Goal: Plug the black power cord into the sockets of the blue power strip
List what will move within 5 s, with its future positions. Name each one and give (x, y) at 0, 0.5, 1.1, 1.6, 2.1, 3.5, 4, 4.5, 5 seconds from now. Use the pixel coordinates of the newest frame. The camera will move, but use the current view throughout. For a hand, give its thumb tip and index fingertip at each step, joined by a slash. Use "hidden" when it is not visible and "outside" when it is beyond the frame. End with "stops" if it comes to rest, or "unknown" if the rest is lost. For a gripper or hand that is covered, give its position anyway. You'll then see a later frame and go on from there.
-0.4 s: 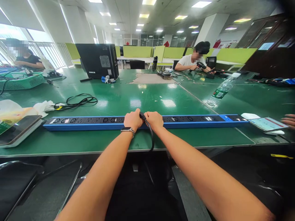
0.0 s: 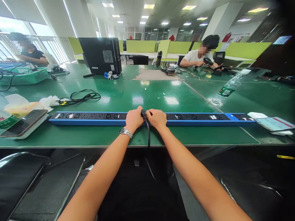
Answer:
left hand: (143, 114)/(141, 113) (143, 118)/(140, 109) (141, 119)/(140, 112) (142, 120)/(139, 109) (140, 122)/(136, 113) (137, 132)/(134, 118) stops
right hand: (147, 112)/(146, 115) (145, 118)/(141, 110) (143, 118)/(141, 110) (143, 119)/(139, 110) (145, 116)/(146, 110) (147, 119)/(148, 113) stops

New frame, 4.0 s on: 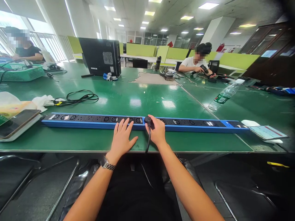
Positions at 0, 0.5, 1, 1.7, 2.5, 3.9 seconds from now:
black power cord with plug: (148, 122) (148, 122) (148, 122) (148, 122) (148, 122) (177, 122)
right hand: (147, 123)/(147, 116) (146, 123)/(147, 116) (146, 123)/(147, 116) (146, 123)/(147, 116) (145, 121)/(147, 116) (172, 119)/(173, 117)

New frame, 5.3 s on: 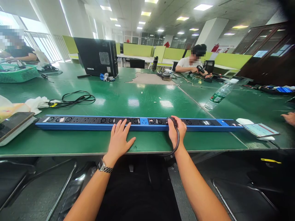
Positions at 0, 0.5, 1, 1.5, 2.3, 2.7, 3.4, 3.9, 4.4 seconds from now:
black power cord with plug: (175, 123) (174, 123) (149, 122) (145, 123) (115, 120) (119, 121) (118, 121) (142, 120) (146, 122)
right hand: (170, 119)/(170, 118) (168, 121)/(171, 117) (146, 120)/(148, 116) (146, 126)/(152, 113) (149, 127)/(156, 117) (149, 127)/(155, 118) stops

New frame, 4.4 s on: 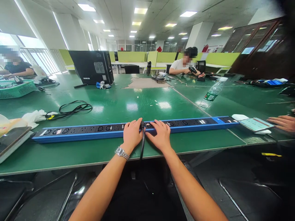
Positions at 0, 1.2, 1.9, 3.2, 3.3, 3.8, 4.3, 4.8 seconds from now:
black power cord with plug: (143, 127) (169, 122) (169, 124) stops
right hand: (147, 131)/(150, 124) (166, 121)/(164, 119) (165, 123)/(166, 121) (162, 125)/(166, 122) stops

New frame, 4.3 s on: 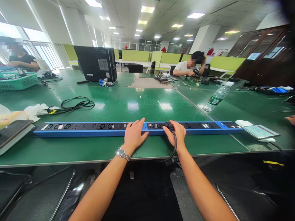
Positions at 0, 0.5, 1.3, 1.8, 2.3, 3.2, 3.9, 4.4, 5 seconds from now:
black power cord with plug: (170, 127) (170, 127) (141, 125) (111, 127) (113, 125) (133, 124) (146, 128) (148, 126) (173, 125)
right hand: (164, 126)/(168, 124) (164, 126)/(167, 124) (142, 126)/(142, 120) (156, 126)/(157, 122) (156, 126)/(156, 122) (156, 126)/(157, 122) (153, 128)/(153, 123) (146, 123)/(146, 121) (169, 124)/(169, 123)

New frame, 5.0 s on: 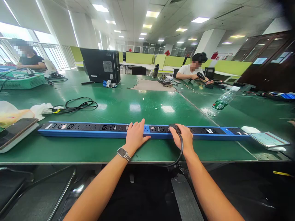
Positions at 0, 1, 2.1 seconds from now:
black power cord with plug: (176, 129) (172, 130) (151, 131)
left hand: (149, 136)/(144, 120) (149, 136)/(144, 121) (145, 135)/(152, 124)
right hand: (171, 128)/(172, 127) (167, 130)/(169, 129) (147, 129)/(146, 125)

